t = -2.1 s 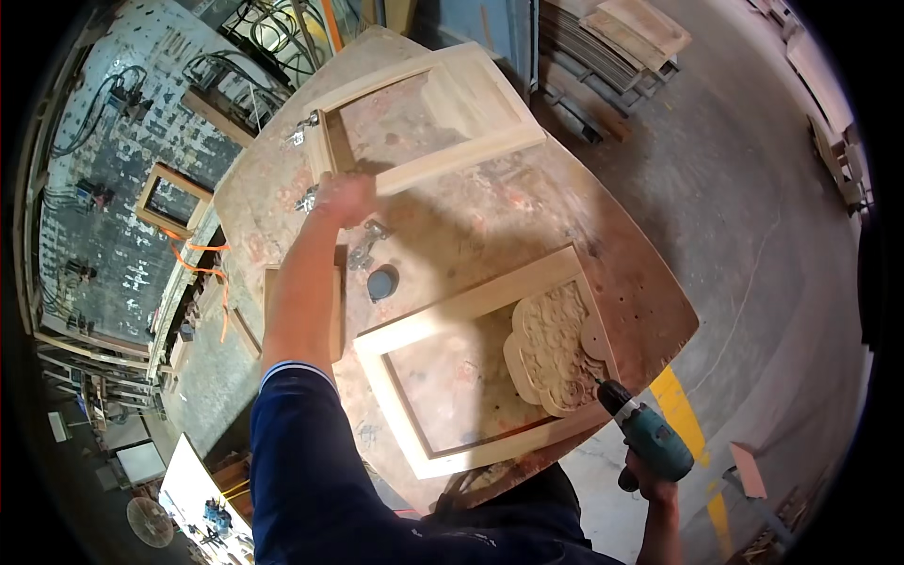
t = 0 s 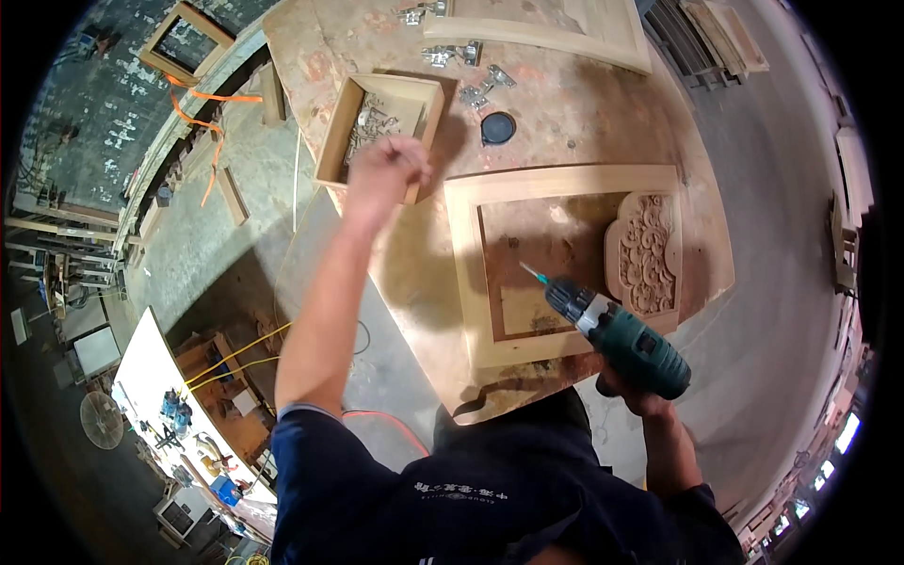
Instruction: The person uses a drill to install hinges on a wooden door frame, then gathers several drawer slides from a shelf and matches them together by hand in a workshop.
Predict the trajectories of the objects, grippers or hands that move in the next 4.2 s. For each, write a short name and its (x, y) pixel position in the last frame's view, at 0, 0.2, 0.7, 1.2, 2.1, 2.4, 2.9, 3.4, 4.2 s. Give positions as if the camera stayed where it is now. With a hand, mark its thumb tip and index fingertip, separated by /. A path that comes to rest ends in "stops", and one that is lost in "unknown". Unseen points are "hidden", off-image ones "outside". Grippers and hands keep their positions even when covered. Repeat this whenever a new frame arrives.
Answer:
teal cordless drill: (629, 343) (620, 339) (621, 343) (675, 327) (717, 353) (718, 369) (718, 379) (715, 367) (702, 361)
metal cabinet hinge: (486, 86) (486, 86) (486, 86) (490, 75) (582, 366) (582, 356) (455, 172) (432, 164) (444, 175)
small screw: hidden (505, 244) (513, 260) (590, 221) (679, 246) (685, 257) (688, 272) (676, 262) (649, 252)
left hand: (420, 152)/(421, 152) (475, 229)/(475, 217) (502, 258)/(504, 247) (488, 100)/(472, 84) (576, 354)/(574, 347) (570, 341)/(568, 335) (468, 205)/(441, 181) (451, 197)/(427, 187) (457, 199)/(435, 194)
right hand: (606, 363)/(604, 338) (600, 370)/(589, 339) (598, 367)/(597, 327) (649, 350)/(650, 323) (691, 377)/(699, 336) (690, 394)/(699, 352) (691, 404)/(702, 364) (689, 393)/(697, 351) (672, 390)/(677, 348)

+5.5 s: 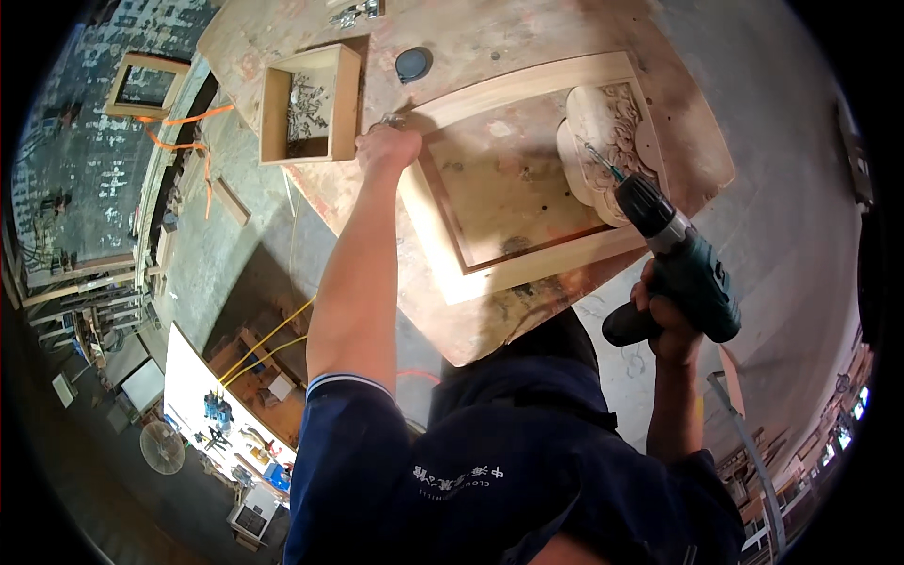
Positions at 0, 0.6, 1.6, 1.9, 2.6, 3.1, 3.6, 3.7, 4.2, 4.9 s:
teal cordless drill: (689, 271) (699, 272) (715, 284) (743, 307) (786, 363) (781, 339) (740, 282) (716, 258) (647, 247) (629, 258)
wooden door frame with carved panel: (525, 175) (521, 174) (520, 168) (525, 169) (575, 143) (550, 148) (567, 170) (562, 184) stops
metal cabinet hinge: (391, 121) (371, 134) (539, 270) (557, 277) (524, 103) (466, 75) (455, 111) (421, 176) (446, 208) (450, 217)
small screw: (589, 147) (609, 149) (630, 135) (683, 136) (792, 191) (762, 169) (655, 128) (610, 116) (490, 136) (473, 152)
left hand: (405, 140)/(381, 135) (402, 144)/(385, 152) (531, 261)/(533, 249) (544, 263)/(544, 253) (565, 197)/(557, 138) (462, 100)/(472, 86) (468, 126)/(462, 122) (443, 192)/(431, 174) (442, 223)/(445, 210) (448, 239)/(436, 220)
right hand: (654, 310)/(659, 249) (667, 307)/(671, 253) (682, 318)/(691, 257) (710, 329)/(721, 279) (757, 377)/(766, 330) (747, 362)/(773, 300) (706, 315)/(709, 260) (683, 297)/(680, 243) (618, 299)/(603, 249) (599, 310)/(589, 256)

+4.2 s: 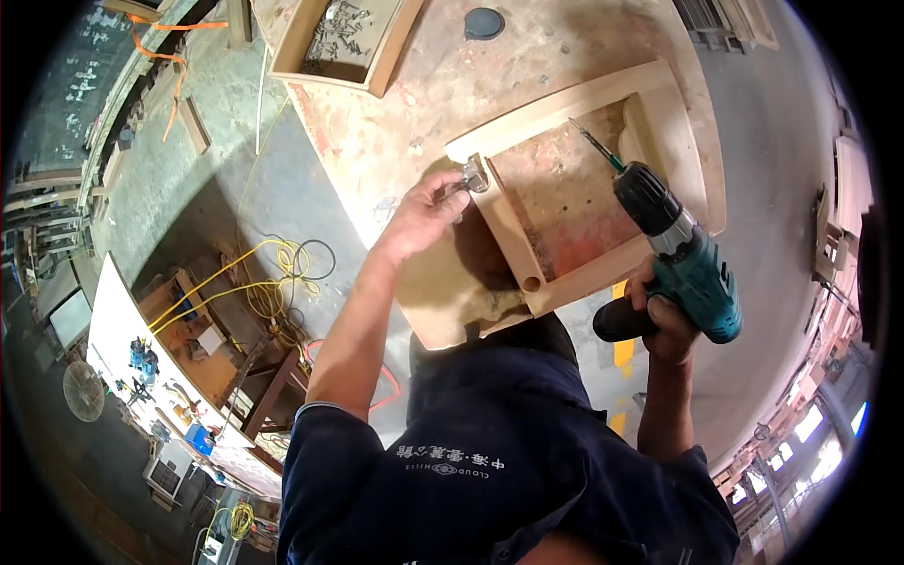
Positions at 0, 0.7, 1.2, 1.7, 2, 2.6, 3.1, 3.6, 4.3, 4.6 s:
teal cordless drill: (691, 271) (674, 276) (666, 280) (663, 276) (658, 270) (639, 262) (583, 232) (573, 220) (569, 218) (561, 216)
small screw: (573, 123) (549, 131) (538, 135) (541, 140) (537, 142) (520, 151) (488, 162) hidden hidden hidden
left hand: (463, 192)/(463, 179) (459, 210)/(454, 187) (465, 201)/(463, 188) (460, 197)/(461, 183) stops
right hand: (655, 310)/(650, 262) (637, 316)/(633, 265) (635, 314)/(630, 276) (628, 306)/(627, 275) (623, 299)/(626, 275) (611, 287)/(612, 268) (575, 263)/(575, 228) (571, 255)/(567, 216) (566, 251)/(563, 207) (555, 241)/(556, 218)

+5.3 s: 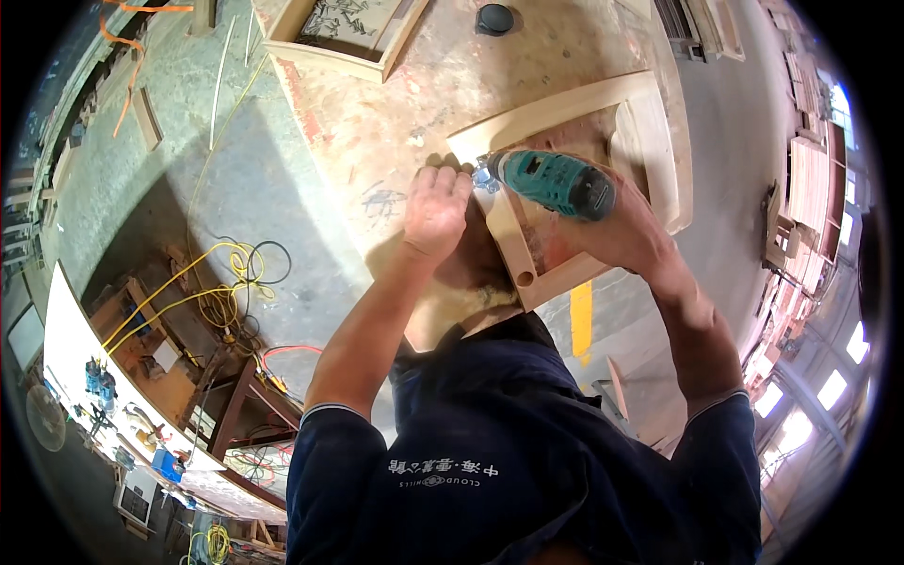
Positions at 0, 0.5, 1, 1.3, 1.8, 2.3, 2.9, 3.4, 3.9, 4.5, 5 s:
teal cordless drill: (554, 182) (552, 176) (543, 183) (552, 192) (615, 251) (616, 290) (594, 309) (591, 286) (578, 255) (575, 242) (564, 235)
metal cabinet hinge: (482, 177) (482, 176) (482, 174) (480, 173) (463, 182) stops
small screw: hidden hidden hidden hidden hidden hidden (495, 244) (498, 211) (496, 193) (496, 192) hidden
left hand: (459, 194)/(465, 178) (462, 194)/(467, 178) (462, 191)/(466, 174) (460, 190)/(464, 176) (357, 23)/(354, 25) (398, 89)/(401, 94) (485, 239)/(486, 231) (491, 209)/(495, 203) (494, 193)/(505, 190) (498, 192)/(509, 189) (487, 199)/(500, 193)
right hand: (558, 206)/(544, 164) (569, 206)/(550, 165) (550, 201)/(531, 159) (573, 207)/(545, 150) (615, 276)/(610, 230) (598, 315)/(599, 291) (586, 333)/(586, 285) (584, 309)/(585, 260) (579, 277)/(577, 227) (580, 262)/(571, 215) (564, 267)/(557, 216)

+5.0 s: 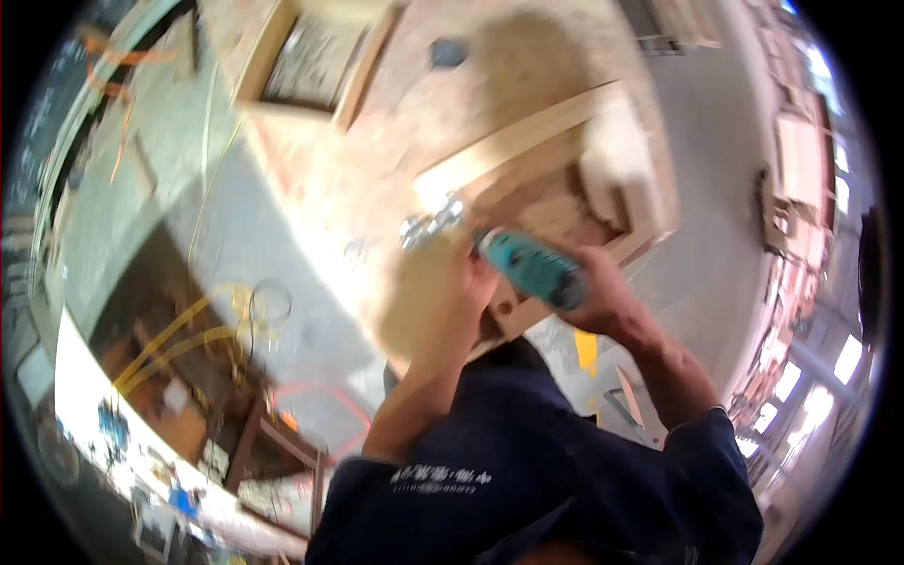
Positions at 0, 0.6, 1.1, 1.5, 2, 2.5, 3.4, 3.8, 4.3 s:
teal cordless drill: (534, 267) (496, 245) (484, 251) (483, 254) (520, 260) (565, 246) (580, 238) (583, 238) (589, 243)
left hand: (466, 233)/(479, 226) (474, 234)/(472, 230) (472, 235)/(469, 231) (468, 232)/(463, 216) (491, 240)/(501, 249) (479, 236)/(483, 233) (331, 61)/(328, 60) (334, 2)/outside outside
right hand: (536, 299)/(526, 248) (524, 284)/(513, 253) (519, 281)/(506, 255) (529, 281)/(503, 240) (541, 270)/(504, 239) (588, 258)/(564, 215) (599, 258)/(587, 224) stops

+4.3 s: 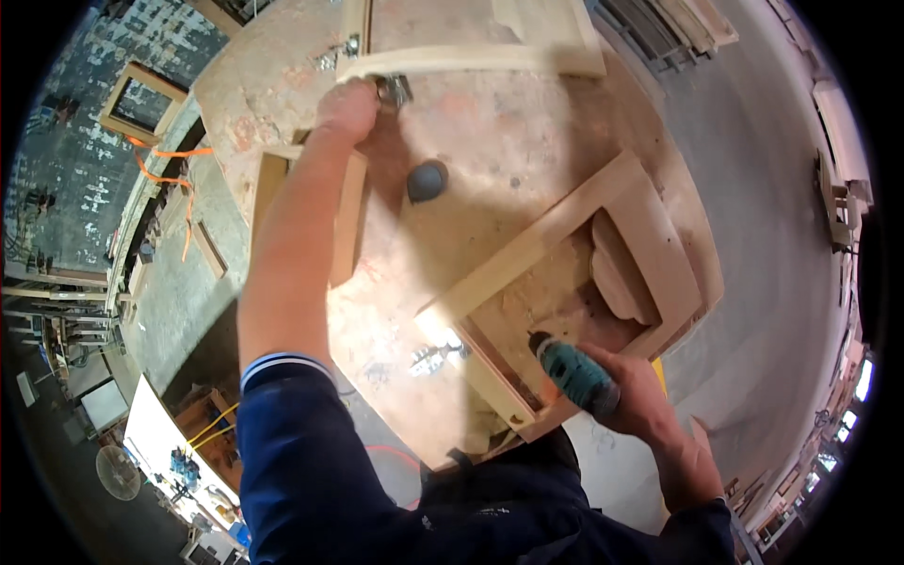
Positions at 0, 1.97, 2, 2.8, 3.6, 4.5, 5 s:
teal cordless drill: (576, 376) (558, 429) (559, 427) (553, 435) (582, 435) (614, 411) (617, 426)
metal cabinet hinge: (387, 90) (447, 383) (447, 383) (447, 383) (447, 383) (471, 367) (470, 367)
small screw: hidden (427, 385) (428, 384) (422, 400) (438, 438) (506, 352) (519, 363)
left hand: (374, 102)/(371, 93) (401, 376)/(417, 374) (402, 376)/(417, 374) (426, 405)/(433, 393) (438, 446)/(449, 437) (457, 377)/(458, 366) (455, 376)/(457, 365)
right hand: (589, 390)/(579, 354) (550, 456)/(534, 454) (550, 455)/(535, 452) (539, 467)/(540, 458) (578, 447)/(558, 450) (589, 442)/(588, 418) (593, 453)/(591, 429)

